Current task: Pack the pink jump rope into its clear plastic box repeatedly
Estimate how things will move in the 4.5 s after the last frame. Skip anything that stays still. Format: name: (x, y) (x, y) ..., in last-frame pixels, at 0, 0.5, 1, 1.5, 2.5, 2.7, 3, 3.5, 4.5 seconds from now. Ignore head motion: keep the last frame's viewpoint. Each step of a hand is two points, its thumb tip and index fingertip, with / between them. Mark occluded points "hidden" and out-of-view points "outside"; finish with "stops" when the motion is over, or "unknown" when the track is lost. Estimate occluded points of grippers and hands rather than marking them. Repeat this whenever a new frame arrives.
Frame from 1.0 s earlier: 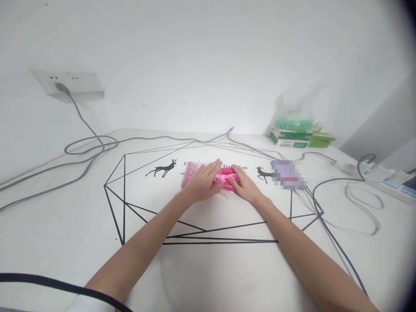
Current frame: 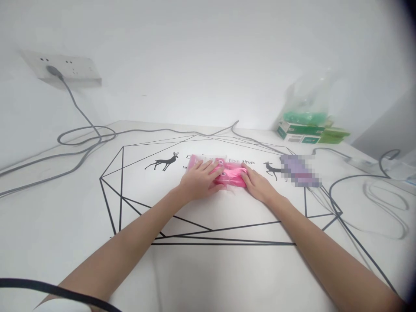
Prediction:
pink jump rope: (229, 175) (226, 175) (225, 175) (223, 175) (221, 175) (220, 174) (220, 175) (216, 174) (214, 173)
left hand: (224, 187)/(224, 169) (222, 187)/(222, 169) (222, 186)/(223, 169) (222, 186)/(222, 170) (222, 186)/(222, 170) (222, 186)/(223, 169) (223, 187)/(224, 169) (214, 185)/(217, 165) (214, 185)/(216, 166)
right hand: (241, 173)/(240, 164) (235, 183)/(236, 166) (232, 184)/(232, 168) (229, 184)/(227, 171) (230, 180)/(229, 185) (228, 182)/(226, 182) (229, 182)/(224, 177) (230, 183)/(224, 169) (227, 183)/(219, 172)

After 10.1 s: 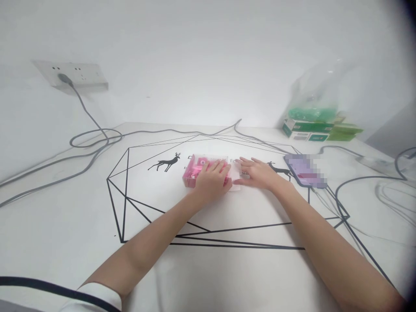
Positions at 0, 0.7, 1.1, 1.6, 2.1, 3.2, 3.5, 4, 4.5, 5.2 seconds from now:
left hand: (228, 177)/(230, 166) (229, 176)/(231, 165) (228, 176)/(235, 164) (228, 177)/(226, 162) (227, 179)/(227, 163) (230, 179)/(228, 164) (230, 178)/(230, 162) (229, 177)/(235, 161) (229, 179)/(236, 173) (229, 180)/(232, 178)
right hand: (236, 183)/(236, 172) (237, 169)/(239, 158) (234, 166)/(232, 156) (232, 165)/(224, 156) (232, 162)/(222, 157) (237, 177)/(225, 163) (231, 178)/(223, 164) (231, 175)/(226, 167) (234, 176)/(229, 165) (237, 173)/(230, 166)

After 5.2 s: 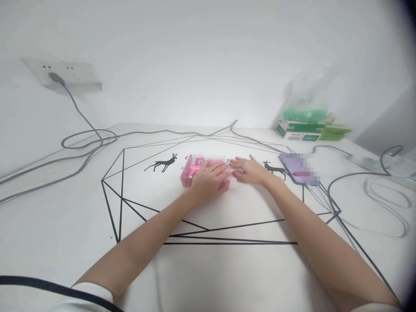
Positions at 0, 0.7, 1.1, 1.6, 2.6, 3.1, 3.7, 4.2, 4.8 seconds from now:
pink jump rope: (204, 172) (204, 172) (204, 172) (204, 172) (209, 174) (207, 171) (212, 177) (214, 177) (219, 175)
clear plastic box: (205, 172) (205, 172) (205, 173) (207, 173) (207, 172) (206, 172) (212, 178) (215, 179) (219, 176)
left hand: (227, 179)/(229, 177) (225, 178)/(227, 175) (227, 180)/(226, 178) (221, 186)/(225, 166) (215, 188)/(219, 163) (202, 164)/(203, 158) (206, 171)/(206, 171) (212, 195)/(205, 177) (217, 194)/(212, 173)
right hand: (234, 172)/(227, 166) (228, 179)/(223, 168) (230, 179)/(224, 163) (229, 186)/(223, 158) (222, 188)/(217, 160) (223, 184)/(215, 170) (224, 185)/(217, 169) (217, 197)/(219, 187) (226, 192)/(228, 172)

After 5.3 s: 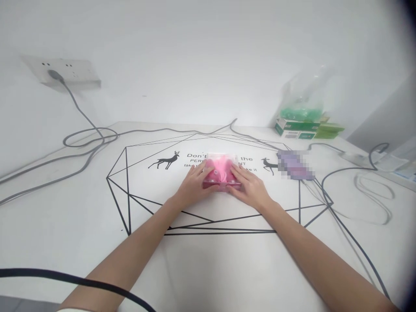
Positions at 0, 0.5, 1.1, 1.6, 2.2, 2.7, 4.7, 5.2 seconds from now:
clear plastic box: (221, 173) (222, 173) (222, 173) (222, 173) (222, 173) (222, 173) (213, 167) (213, 167)
left hand: (218, 186)/(215, 169) (201, 174)/(202, 166) (201, 178)/(203, 171) (201, 178)/(203, 171) (200, 178)/(203, 171) (201, 174)/(202, 168) unknown
right hand: (229, 187)/(230, 167) (244, 175)/(242, 167) (241, 177)/(239, 171) (240, 177)/(239, 171) (241, 177)/(240, 172) (243, 173)/(241, 167) (234, 164)/(227, 162) (231, 163)/(225, 158)

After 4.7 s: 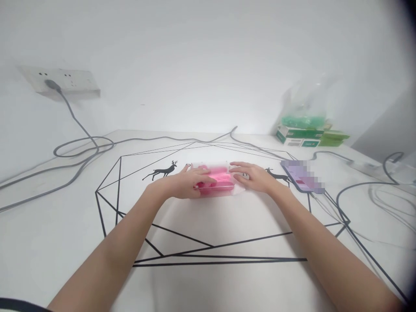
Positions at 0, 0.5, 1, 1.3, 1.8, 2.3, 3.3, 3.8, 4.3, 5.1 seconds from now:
right hand: (236, 176)/(229, 173) (233, 174)/(227, 168) (233, 176)/(229, 174) (233, 170)/(227, 164) (231, 170)/(225, 155) (236, 178)/(226, 168) (238, 189)/(229, 172) (237, 183)/(229, 169) (235, 175)/(224, 159) (235, 175)/(228, 160)

